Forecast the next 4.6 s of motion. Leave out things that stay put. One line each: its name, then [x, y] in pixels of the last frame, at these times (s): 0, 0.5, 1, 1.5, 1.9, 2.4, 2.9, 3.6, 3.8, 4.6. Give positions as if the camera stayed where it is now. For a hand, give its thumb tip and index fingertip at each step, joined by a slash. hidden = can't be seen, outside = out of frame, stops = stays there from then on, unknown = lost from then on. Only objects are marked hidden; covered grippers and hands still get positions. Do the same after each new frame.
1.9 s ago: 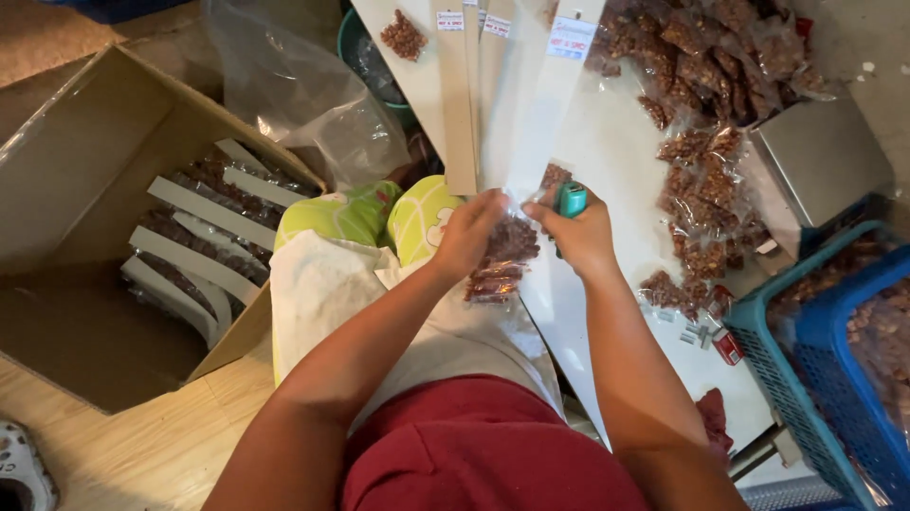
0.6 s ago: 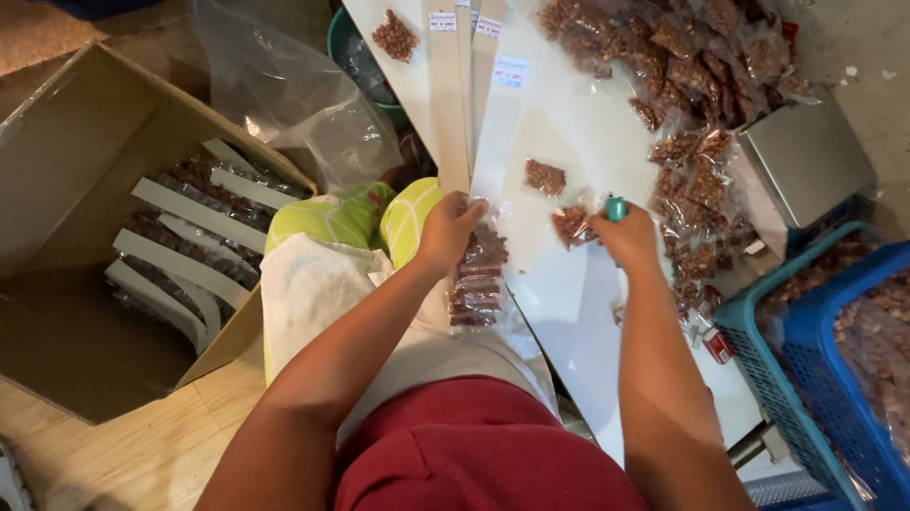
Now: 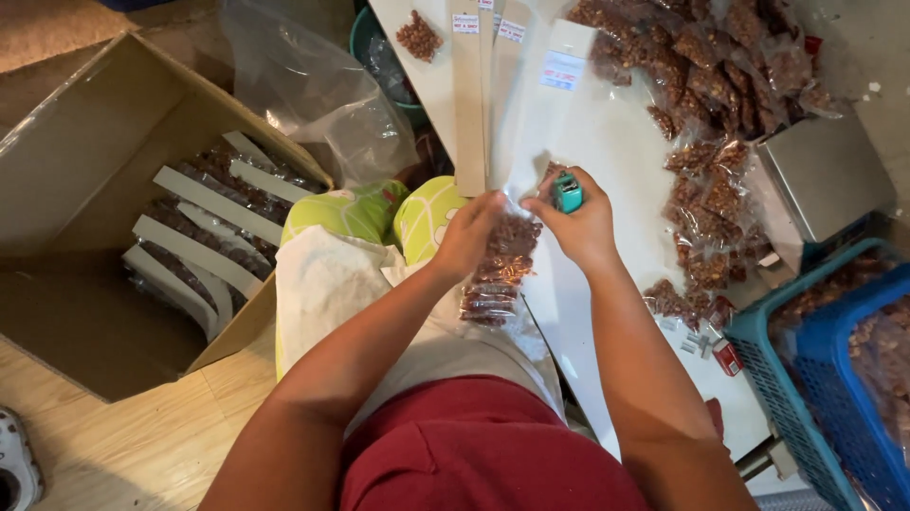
teal stapler: [567, 192] [558, 177] [570, 176] [561, 187] [598, 220] [577, 179] [590, 221] [559, 184] [602, 171] [699, 151]
labelled cardboard strip with snack packets: [529, 170] [551, 163] [500, 182] [492, 188] [484, 192] [483, 194] [496, 188] [515, 182] [519, 180] [544, 187]
small snack packet: [515, 234] [520, 230] [501, 228] [494, 228] [488, 230] [483, 236] [493, 234] hidden hidden hidden
small snack packet: [552, 175] [552, 175] [552, 175] [548, 172] [533, 187] [533, 187] [537, 265] [510, 226] [511, 226] [529, 259]
left hand: [490, 197]/[502, 193] [515, 210]/[525, 172] [493, 202]/[487, 197] [488, 197]/[478, 205] [484, 200]/[473, 204] [479, 199]/[471, 203] [492, 205]/[490, 190] [493, 201]/[500, 184] [496, 200]/[504, 176] [525, 227]/[525, 217]
right hand: [522, 198]/[543, 184] [606, 121]/[578, 135] [538, 184]/[577, 176] [537, 201]/[566, 175] [577, 201]/[582, 205] [571, 197]/[566, 179] [556, 246]/[556, 231] [518, 192]/[538, 188] [604, 132]/[587, 153] [675, 155]/[685, 163]

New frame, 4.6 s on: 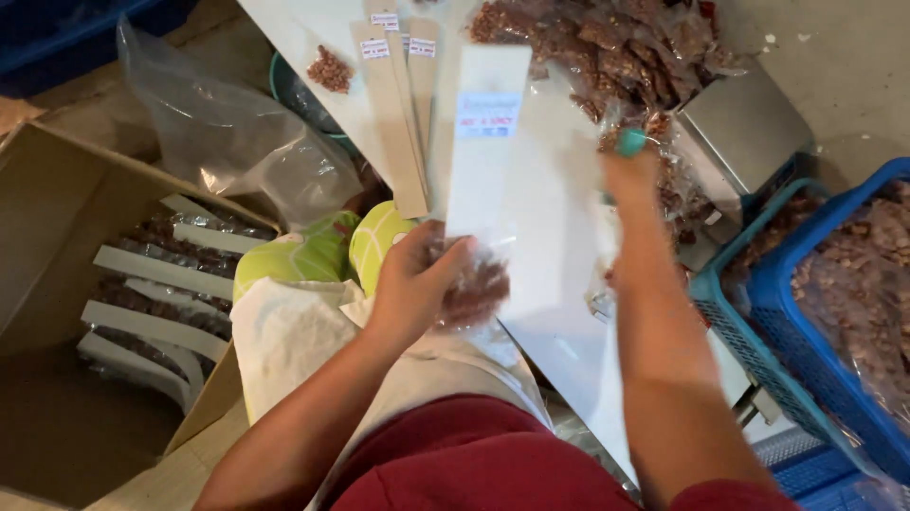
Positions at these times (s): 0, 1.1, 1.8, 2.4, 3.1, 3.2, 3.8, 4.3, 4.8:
teal stapler: [630, 142] [574, 170] [527, 188] [523, 168] [527, 171] [554, 170] [562, 202] [527, 182] [506, 162]
labelled cardboard strip with snack packets: [479, 206] [428, 212] [445, 214] [459, 210] [475, 206] [452, 209] [457, 211] [463, 218] [480, 222]
small snack packet: [479, 277] [436, 245] hidden hidden hidden hidden hidden hidden hidden
small snack packet: hidden [492, 189] [482, 242] [461, 234] [474, 229] [456, 229] [461, 227] hidden hidden
small snack packet: hidden hidden hidden hidden hidden [527, 235] [511, 256] [467, 223] [481, 227]
left hand: [468, 247]/[468, 237] [433, 213]/[419, 217] [445, 218]/[436, 199] [439, 211]/[442, 187] [458, 210]/[454, 192] [445, 199]/[439, 193] [458, 193]/[448, 184] [451, 188]/[456, 171] [469, 203]/[474, 158]
right hand: [609, 149]/[621, 154] [547, 184]/[565, 181] [502, 221]/[495, 193] [492, 169]/[497, 168] [521, 145]/[522, 153] [527, 191]/[548, 183] [523, 219]/[528, 209] [497, 170]/[506, 178] [550, 118]/[521, 124]

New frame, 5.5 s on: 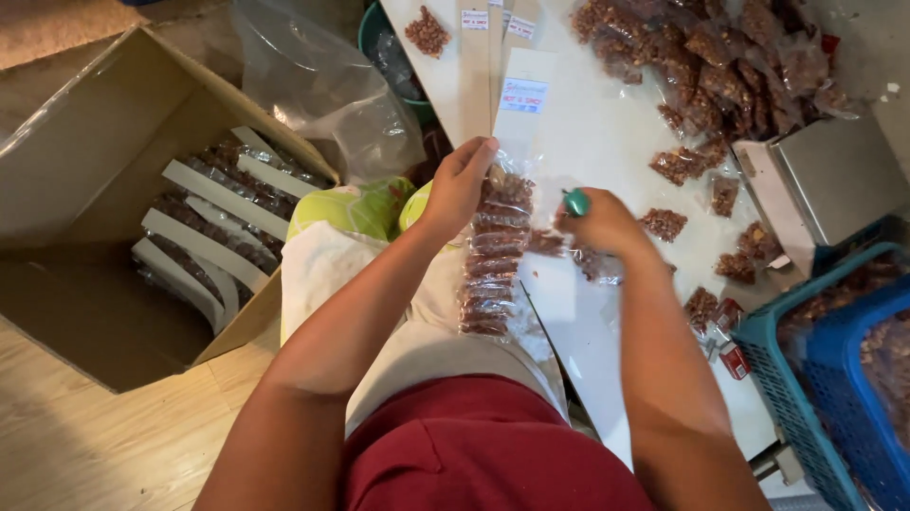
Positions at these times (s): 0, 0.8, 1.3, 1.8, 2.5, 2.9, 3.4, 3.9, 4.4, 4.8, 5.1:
teal stapler: [576, 203] [622, 144] [618, 126] [759, 204] [710, 196] [658, 220] [542, 309] [569, 218] [580, 227] [582, 194] [587, 187]
labelled cardboard strip with snack packets: [505, 192] [540, 205] [547, 204] [457, 242] hidden hidden hidden hidden hidden hidden hidden
labelled cardboard strip: [475, 82] [475, 82] [475, 82] [475, 82] [475, 82] [475, 82] [473, 86] [474, 103] [526, 81] [560, 85] [566, 83]
small snack packet: [546, 243] [553, 187] [559, 189] hidden hidden hidden hidden hidden hidden hidden hidden
small snack packet: hidden hidden hidden hidden [591, 192] [591, 192] [591, 192] [593, 205] [531, 245] [519, 229] [523, 228]
left hand: [492, 145]/[501, 150] [543, 149]/[548, 134] [561, 170]/[575, 138] [445, 249]/[461, 227] [247, 361]/[244, 357] [311, 264]/[312, 289] [473, 173]/[449, 178] [443, 167]/[430, 166] [489, 194]/[490, 189] [530, 190]/[534, 188] [522, 189]/[527, 182]
right hand: [557, 232]/[562, 221] [571, 145]/[593, 146] [678, 87]/[645, 103] [771, 171]/[757, 150] [724, 172]/[715, 157] [690, 190]/[656, 193] [520, 302]/[530, 286] [561, 233]/[576, 219] [555, 243]/[555, 227] [538, 196]/[551, 199] [545, 192]/[560, 196]

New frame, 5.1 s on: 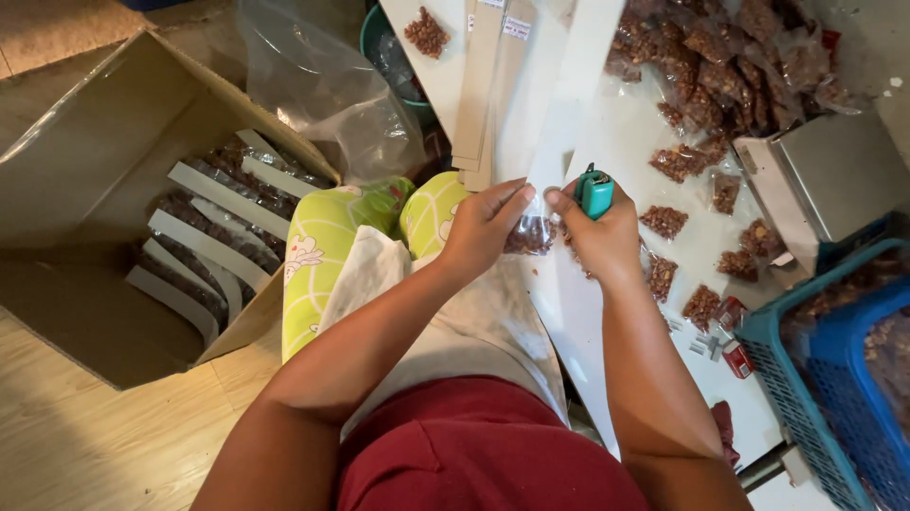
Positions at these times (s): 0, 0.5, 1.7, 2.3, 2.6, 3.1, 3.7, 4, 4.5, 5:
teal stapler: [593, 192] [591, 174] [600, 204] [630, 176] [596, 183] [621, 257] [594, 200] [637, 189] [627, 151] [607, 176]
labelled cardboard strip: [572, 88] [615, 79] [578, 99] [614, 91] [691, 119] [539, 114] [570, 98] [607, 94] [603, 78] [672, 106]
small snack packet: [529, 233] [531, 217] [520, 251] hidden hidden hidden hidden hidden hidden hidden
small snack packet: hidden hidden [530, 227] [543, 225] [525, 239] [503, 257] hidden hidden hidden hidden
small snack packet: hidden hidden hidden hidden hidden [587, 224] [530, 235] [549, 226] [548, 214] [522, 229]
left hand: [528, 195]/[532, 187] [530, 188]/[538, 164] [516, 195]/[522, 196] [535, 205]/[546, 174] [549, 218]/[566, 179] [505, 223]/[499, 220] [517, 196]/[529, 202] [539, 199]/[543, 178] [532, 196]/[539, 152] [547, 211]/[559, 167]
right hand: [551, 197]/[566, 201] [642, 123]/[606, 141] [563, 219]/[569, 214] [649, 132]/[621, 149] [655, 135]/[606, 163] [619, 270]/[621, 250] [559, 208]/[567, 208] [627, 167]/[617, 172] [679, 117]/[643, 116] [664, 125]/[614, 152]

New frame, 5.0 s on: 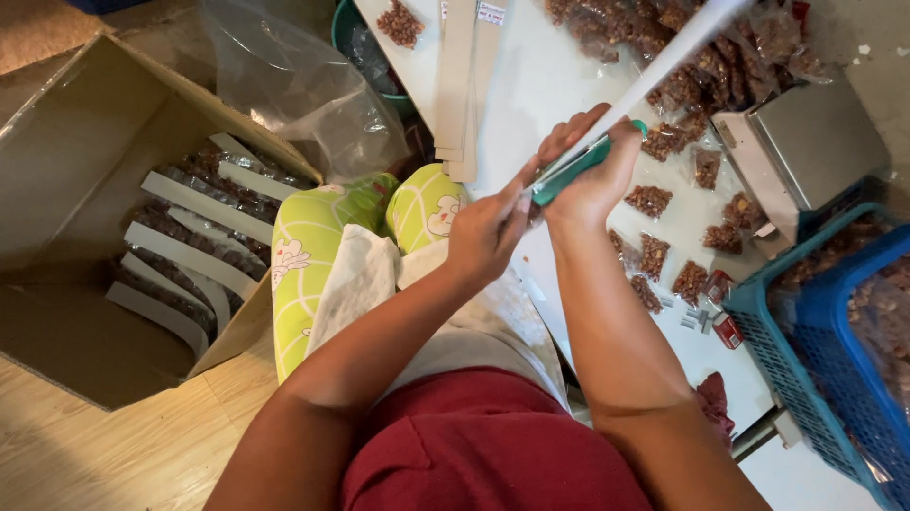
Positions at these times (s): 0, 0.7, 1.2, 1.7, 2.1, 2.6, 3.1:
teal stapler: [583, 162] [615, 212] [586, 228] [561, 187] [567, 170] [654, 231] [589, 227]
labelled cardboard strip: [640, 88] [486, 138] [485, 140] [537, 130] [585, 112] [520, 158] [528, 158]
small snack packet: [504, 221] [477, 239] [482, 241] hidden hidden hidden hidden
small snack packet: [574, 248] [578, 248] [556, 271] [502, 224] [523, 220] [504, 261] hidden
small snack packet: hidden hidden hidden hidden [621, 246] [616, 245] [515, 258]
left hand: [526, 200]/[535, 155] [473, 202]/[468, 203] [476, 195]/[471, 194] [492, 202]/[500, 191] [513, 204]/[528, 170] [503, 214]/[500, 213] [500, 205]/[499, 196]
right hand: [635, 108]/[588, 138] [586, 228]/[604, 215] [558, 255]/[559, 243] [525, 197]/[537, 196] [624, 113]/[588, 132] [626, 231]/[654, 226] [559, 243]/[562, 228]

